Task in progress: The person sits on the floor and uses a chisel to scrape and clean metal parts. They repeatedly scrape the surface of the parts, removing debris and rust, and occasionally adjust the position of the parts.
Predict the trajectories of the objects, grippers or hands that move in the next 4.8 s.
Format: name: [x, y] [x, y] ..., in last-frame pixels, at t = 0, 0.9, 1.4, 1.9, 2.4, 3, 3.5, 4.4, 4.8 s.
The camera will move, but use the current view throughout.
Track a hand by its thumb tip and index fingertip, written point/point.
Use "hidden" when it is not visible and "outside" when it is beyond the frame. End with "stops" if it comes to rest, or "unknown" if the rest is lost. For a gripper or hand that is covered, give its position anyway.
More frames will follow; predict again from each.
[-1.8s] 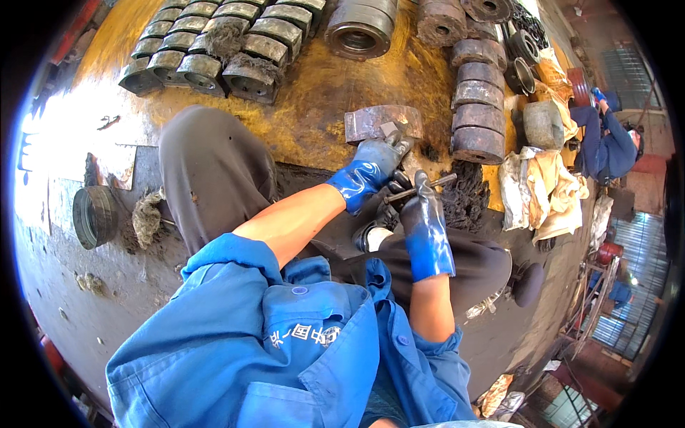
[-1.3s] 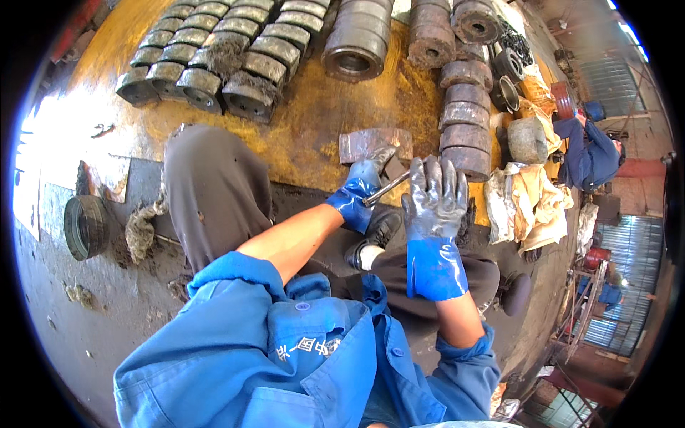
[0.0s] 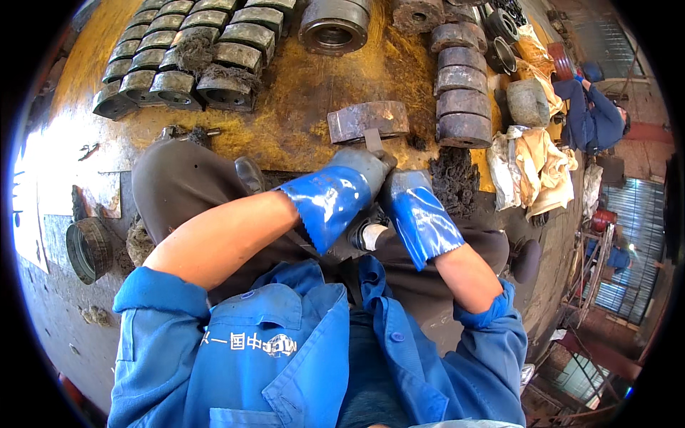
flat metal scraper blade: [375, 144] [377, 137] [383, 137] [383, 139] [385, 149] [369, 137] [381, 141] [401, 141] [396, 133]
long steel bolt: hidden [373, 184] [381, 183] [382, 188] [379, 199] [375, 202] [376, 180] [398, 177] [394, 165]
left hand: [366, 188]/[387, 163] [331, 17]/outside [329, 13]/outside [323, 18]/outside [326, 23]/outside [314, 22]/outside [320, 21]/outside [330, 24]/outside unknown
right hand: [376, 191]/[376, 179] [382, 158]/[395, 165] [393, 161]/[404, 161] [389, 155]/[400, 157] [389, 162]/[402, 177] [378, 162]/[390, 170] [392, 170]/[401, 176] [417, 172]/[410, 158] [416, 162]/[406, 147]

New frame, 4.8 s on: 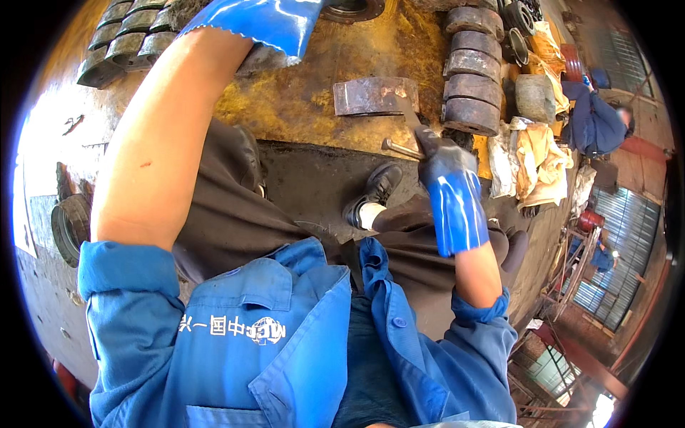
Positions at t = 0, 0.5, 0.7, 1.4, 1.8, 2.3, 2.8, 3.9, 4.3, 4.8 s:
flat metal scraper blade: [411, 118] [411, 116] [419, 127] [427, 121] [426, 122] [462, 115] [425, 130] [404, 106] [395, 98] [401, 94]
long steel bolt: [406, 151] [400, 154] [416, 152] [430, 137] [429, 144] [494, 127] [450, 127] [420, 85] [409, 75] [416, 69]
right hand: [429, 151]/[420, 134] [428, 153]/[420, 136] [434, 155]/[427, 139] [444, 143]/[436, 130] [444, 145]/[439, 130] [477, 137]/[468, 141] [426, 136]/[413, 140] [402, 124]/[400, 121] [394, 97]/[396, 119] [400, 90]/[401, 112]

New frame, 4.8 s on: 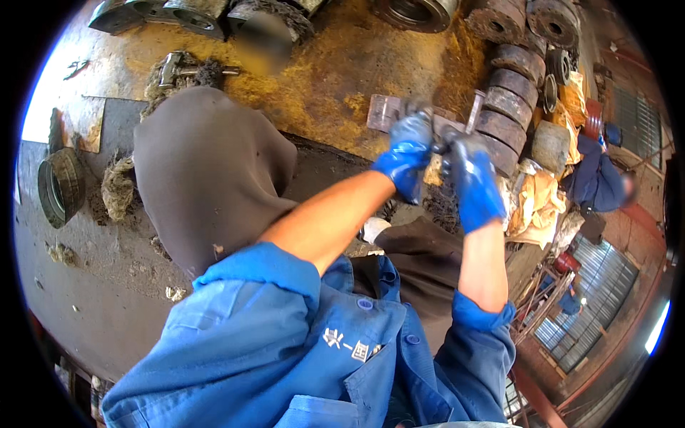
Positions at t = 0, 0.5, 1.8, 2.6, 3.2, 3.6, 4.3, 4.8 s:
flat metal scraper blade: [443, 125] [433, 125] [436, 153] [433, 159] [451, 180] [446, 173] [437, 165] [405, 136]
long steel bolt: [473, 114] [456, 112] [457, 140] [450, 157] [473, 195] [468, 182] hidden hidden
left hand: [444, 134]/[428, 115] [430, 134]/[421, 114] [439, 156]/[432, 139] [426, 153]/[428, 140] [438, 159]/[444, 145] [429, 161]/[438, 136] [421, 170]/[433, 149] [410, 153]/[418, 141]
right hand: [451, 131]/[444, 151] [435, 131]/[431, 146] [437, 154]/[434, 167] [426, 163]/[423, 177] [445, 215]/[439, 228] [439, 182]/[429, 193] [437, 191]/[430, 188] [418, 174]/[412, 166]

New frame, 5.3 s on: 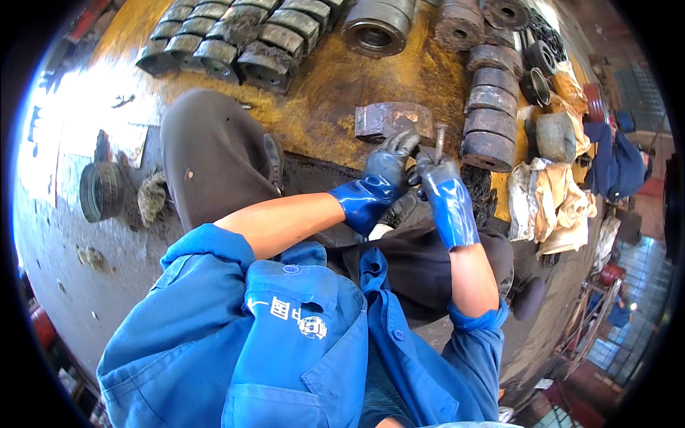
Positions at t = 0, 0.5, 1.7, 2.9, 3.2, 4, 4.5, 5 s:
flat metal scraper blade: [423, 153] [401, 128] [391, 130] [389, 132] [382, 126] [378, 110] [382, 115] [388, 117]
long steel bolt: [439, 147] [416, 125] [408, 113] [420, 127] [402, 116] [409, 99] [402, 98] [410, 102]
left hand: [417, 166]/[415, 136] [408, 154]/[398, 125] [383, 142]/[381, 137] [389, 135]/[399, 143] [381, 134]/[398, 139] [384, 120]/[400, 123] [389, 115]/[400, 122] [397, 123]/[415, 131]
right hand: [420, 157]/[418, 171] [401, 136]/[402, 157] [394, 135]/[396, 148] [397, 142]/[400, 139] [384, 136]/[391, 142] [387, 109]/[388, 128] [388, 115]/[391, 133] [399, 120]/[401, 135]

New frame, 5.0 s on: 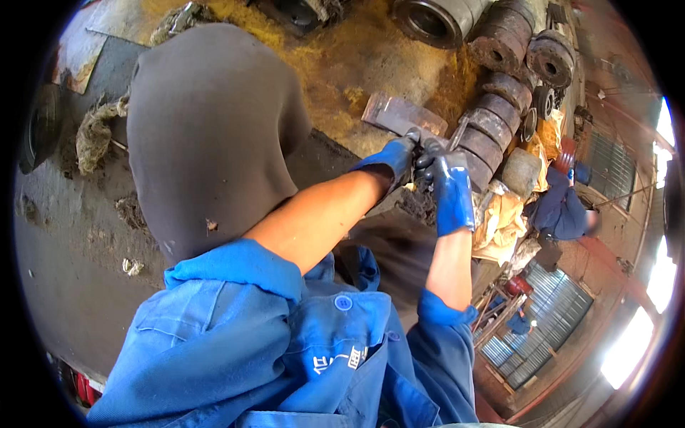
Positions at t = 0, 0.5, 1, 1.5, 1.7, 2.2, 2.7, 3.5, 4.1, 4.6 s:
flat metal scraper blade: [426, 135] [421, 135] [433, 137] [429, 140] [412, 130] [417, 124] [423, 132] [432, 146] [423, 138] [410, 132]
long steel bolt: [457, 135] [466, 139] [475, 144] [462, 139] [441, 130] [457, 126] [462, 142] [469, 168] [458, 161] [447, 143]
left hand: [418, 131]/[435, 151] [410, 134]/[420, 147] [411, 128]/[422, 149] [413, 135]/[426, 155] [403, 126]/[411, 151] [412, 125]/[424, 141] [413, 130]/[422, 147] [418, 139]/[431, 159] [391, 142]/[403, 152] [377, 142]/[380, 150]
right hand: [439, 148]/[430, 158] [434, 148]/[425, 164] [440, 143]/[430, 159] [433, 149]/[425, 162] [423, 139]/[414, 157] [433, 135]/[422, 148] [432, 144]/[421, 159] [444, 164]/[431, 175] [426, 161]/[421, 164] [428, 149]/[417, 156]

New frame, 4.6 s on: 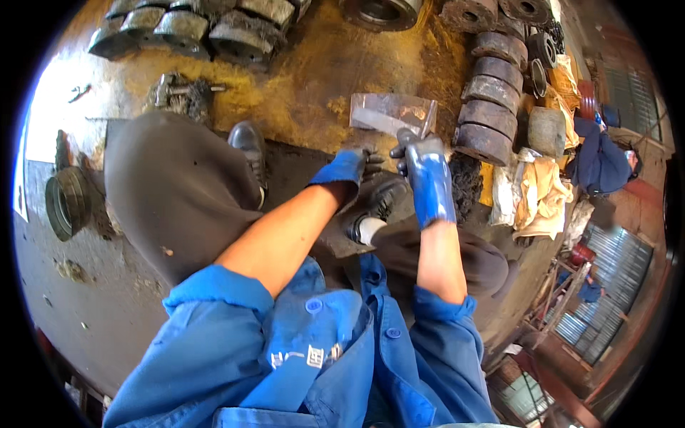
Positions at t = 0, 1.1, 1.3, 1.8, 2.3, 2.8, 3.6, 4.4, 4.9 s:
flat metal scraper blade: [385, 123] [562, 151] [562, 145] [508, 126] [445, 111] [391, 152] [398, 155] [408, 150] [400, 133]
long steel bolt: [428, 121] [526, 180] [526, 172] [512, 150] [455, 181] [390, 214] [394, 203] [414, 187] [397, 163]
rusty curved metal block: [393, 113] [401, 114] [401, 112] [363, 103] [327, 96] [352, 104] [345, 103] [340, 104] [337, 103]
left hand: [372, 144]/[379, 151] [404, 135]/[419, 108] [399, 130]/[413, 105] [354, 119]/[377, 73] [291, 112]/[300, 62] [320, 108]/[339, 73] [310, 111]/[330, 69] [308, 118]/[325, 69] [304, 114]/[325, 68]
right hand: [408, 135]/[402, 145] [571, 163]/[564, 150] [570, 158]/[565, 145] [567, 136]/[565, 130] [471, 152]/[457, 134] [410, 212]/[412, 184] [416, 195]/[409, 168] [420, 178]/[416, 165] [404, 178]/[403, 157]

